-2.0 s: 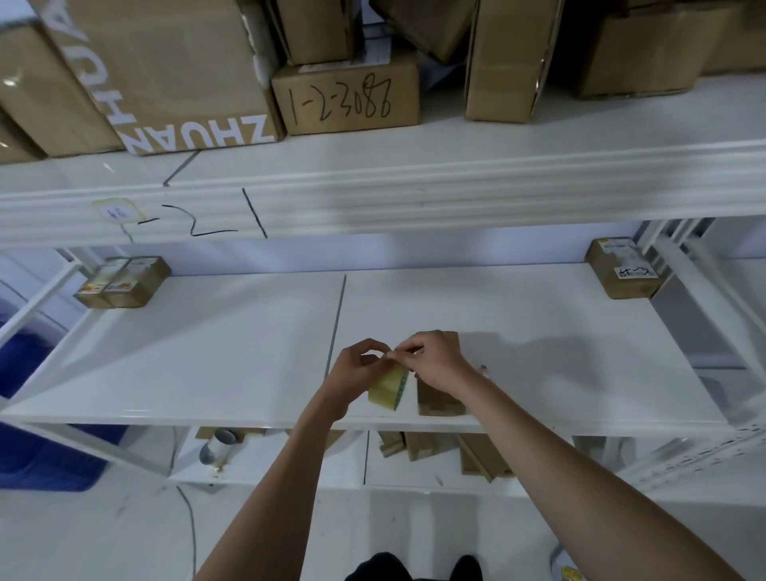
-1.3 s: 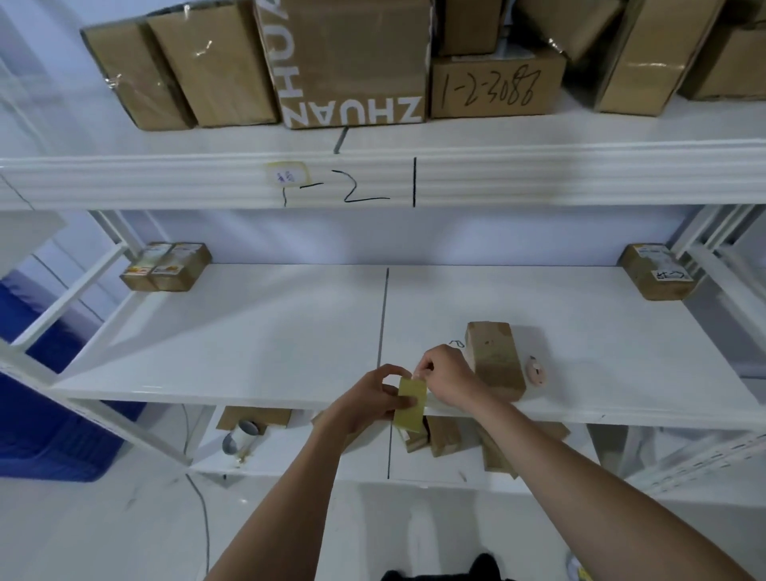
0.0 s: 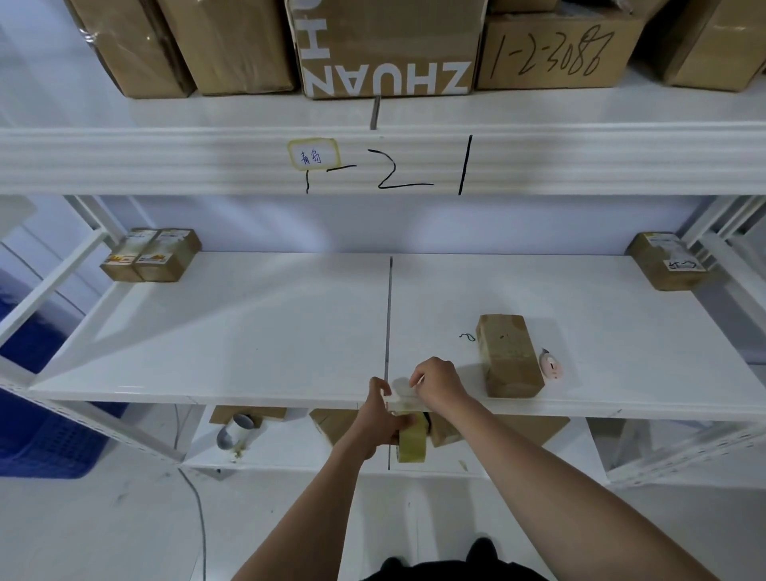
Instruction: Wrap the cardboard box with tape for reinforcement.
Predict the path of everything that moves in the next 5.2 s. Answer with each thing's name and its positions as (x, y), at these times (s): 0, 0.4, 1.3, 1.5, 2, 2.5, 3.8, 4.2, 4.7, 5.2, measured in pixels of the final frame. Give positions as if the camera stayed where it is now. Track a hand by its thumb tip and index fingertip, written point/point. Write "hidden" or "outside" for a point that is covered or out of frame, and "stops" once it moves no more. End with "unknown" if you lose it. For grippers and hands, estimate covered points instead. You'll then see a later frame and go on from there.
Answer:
left hand: (410, 416)/(390, 396) (406, 409)/(389, 391) (403, 416)/(400, 393) (404, 417)/(400, 393) (403, 356)/(401, 357) (490, 345)/(481, 354) (484, 351)/(487, 360) (481, 363)/(481, 364) (480, 349)/(488, 356) (488, 321)/(475, 344)
right hand: (426, 381)/(413, 387) (422, 379)/(411, 372) (426, 379)/(431, 371) (442, 375)/(436, 372) (445, 346)/(442, 345) (525, 334)/(538, 329) (514, 348)/(524, 362) (516, 346)/(526, 364) (520, 352)/(529, 359) (520, 333)/(526, 341)

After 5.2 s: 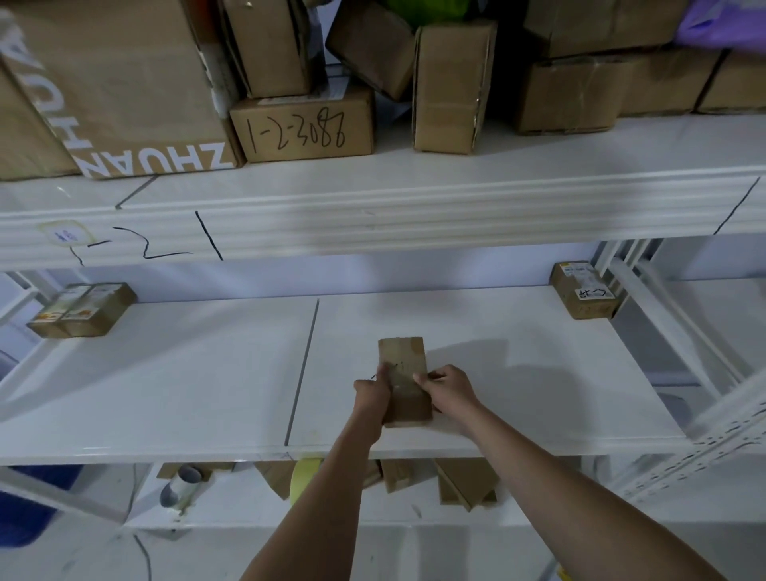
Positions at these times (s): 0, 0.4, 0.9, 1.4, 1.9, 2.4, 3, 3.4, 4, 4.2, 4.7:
small cardboard box with orange and white label: (405, 381) (411, 336) (398, 326) (385, 343) (393, 344) (405, 360) (423, 353) (428, 359) (438, 368) (434, 369) (430, 350)
left hand: (385, 362)/(380, 385) (391, 315)/(403, 335) (385, 306)/(385, 326) (377, 329)/(376, 340) (386, 328)/(387, 342) (422, 351)/(388, 342) (409, 331)/(409, 333) (406, 334)/(411, 339) (420, 324)/(424, 349) (422, 324)/(419, 347) (426, 333)/(429, 327)
right hand: (414, 373)/(424, 381) (423, 311)/(423, 325) (401, 310)/(400, 315) (387, 327)/(382, 332) (392, 336)/(398, 332) (456, 337)/(444, 341) (425, 334)/(428, 346) (435, 336)/(427, 353) (446, 325)/(453, 330) (438, 324)/(445, 329) (429, 320)/(431, 330)

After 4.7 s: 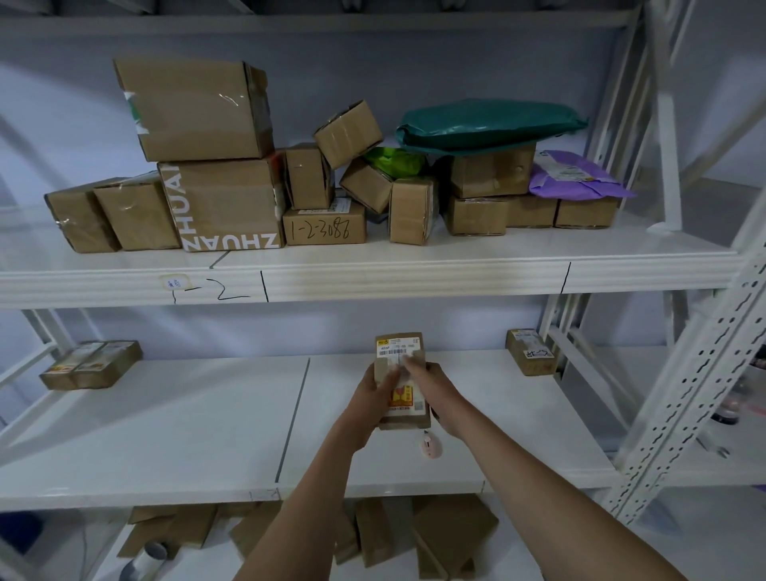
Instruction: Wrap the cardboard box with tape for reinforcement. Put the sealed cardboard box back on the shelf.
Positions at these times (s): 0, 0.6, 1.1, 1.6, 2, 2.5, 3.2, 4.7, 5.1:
small cardboard box with orange and white label: (402, 380) (389, 373) (324, 367) (157, 393) (1, 406) (2, 371) (18, 365) (70, 360) (83, 357)
left hand: (399, 363)/(401, 362) (369, 360)/(364, 354) (307, 372)/(307, 349) (145, 406)/(135, 376) outside/(4, 387) (9, 382)/(9, 365) (40, 381)/(51, 361) (103, 395)/(110, 369) (116, 383)/(121, 359)
right hand: (401, 355)/(404, 367) (400, 360)/(400, 354) (334, 352)/(334, 337) (174, 374)/(182, 354) (39, 384)/(50, 365) (35, 360)/(53, 350) (78, 365)/(93, 364) (116, 391)/(127, 366) (122, 380)/(137, 357)

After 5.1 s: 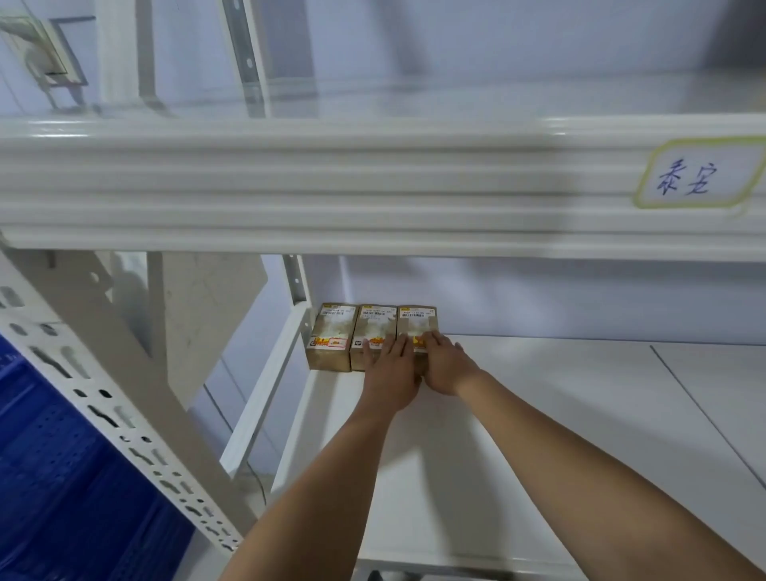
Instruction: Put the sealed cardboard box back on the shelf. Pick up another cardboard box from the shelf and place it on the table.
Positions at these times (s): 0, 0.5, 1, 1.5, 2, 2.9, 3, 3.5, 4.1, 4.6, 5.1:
left hand: (415, 370)/(407, 335) (557, 379)/(539, 359) outside outside outside outside outside outside outside outside outside
right hand: (424, 367)/(425, 332) (575, 382)/(575, 362) outside outside outside outside outside outside outside outside outside

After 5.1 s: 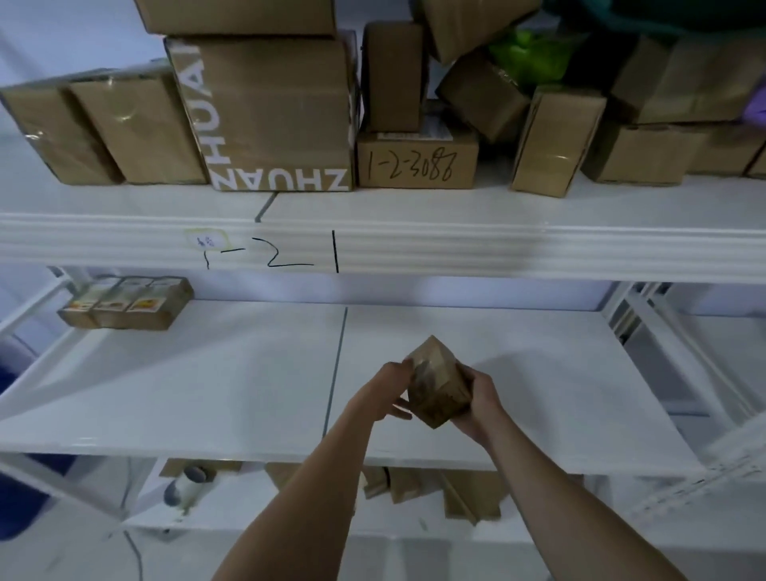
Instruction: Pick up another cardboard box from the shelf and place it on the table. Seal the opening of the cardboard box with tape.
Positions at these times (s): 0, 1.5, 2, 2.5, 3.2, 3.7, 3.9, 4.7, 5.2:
yellowish tape roll: (347, 483) (347, 483) (347, 483) (347, 483) (338, 490) (339, 499) (341, 499) (339, 517) (341, 534)
small cardboard box with handwritten white label: (436, 381) (426, 410) stops
small pink box cutter: hidden hidden hidden (484, 410) (431, 370) (376, 425) (367, 436) (355, 445) (351, 445)
left hand: (411, 361)/(420, 382) (408, 409)/(404, 398) (407, 393)/(397, 390) (347, 414)/(337, 420) (346, 473)/(338, 478) (350, 477)/(346, 475) (349, 477)/(345, 474) (349, 504)/(348, 496) (344, 528)/(346, 507)
right hand: (454, 365)/(428, 366) (437, 408)/(438, 410) (457, 394)/(462, 411) (483, 411)/(494, 414) (429, 370)/(429, 373) (373, 426)/(372, 433) (365, 436)/(365, 440) (355, 444)/(355, 448) (352, 445)/(352, 449)

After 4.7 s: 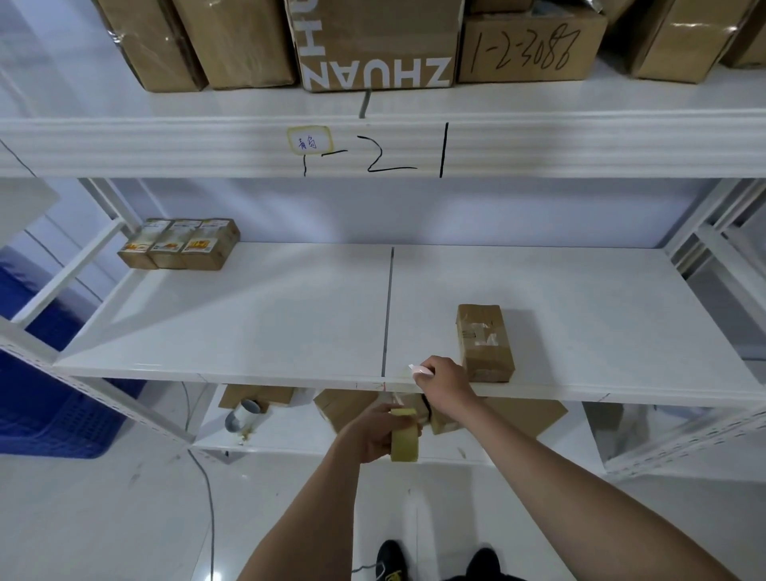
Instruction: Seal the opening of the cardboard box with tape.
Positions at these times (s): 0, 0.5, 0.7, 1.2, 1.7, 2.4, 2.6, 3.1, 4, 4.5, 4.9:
yellowish tape roll: (405, 436) (406, 450) (404, 472) (399, 481) (402, 477) (394, 477) (394, 478) (382, 478) (414, 336) (459, 327) (450, 333)
small pink box cutter: (421, 370) (418, 371) (413, 377) (410, 389) (406, 423) (396, 430) (396, 431) (440, 434) (499, 321) (542, 358) (537, 358)
left hand: (415, 423)/(412, 418) (412, 444)/(409, 428) (400, 446)/(401, 444) (409, 457)/(403, 459) (404, 453)/(407, 453) (396, 447)/(396, 453) (396, 448)/(395, 454) (395, 442)/(389, 449) (422, 301)/(422, 314) (459, 295)/(465, 303) (445, 307)/(455, 309)
right hand: (418, 371)/(418, 375) (416, 372)/(415, 376) (411, 379)/(411, 384) (405, 388)/(407, 394) (401, 425)/(403, 421) (391, 430)/(398, 430) (395, 431)/(401, 430) (448, 430)/(445, 432) (489, 323)/(489, 320) (531, 352)/(538, 359) (525, 307)/(537, 316)

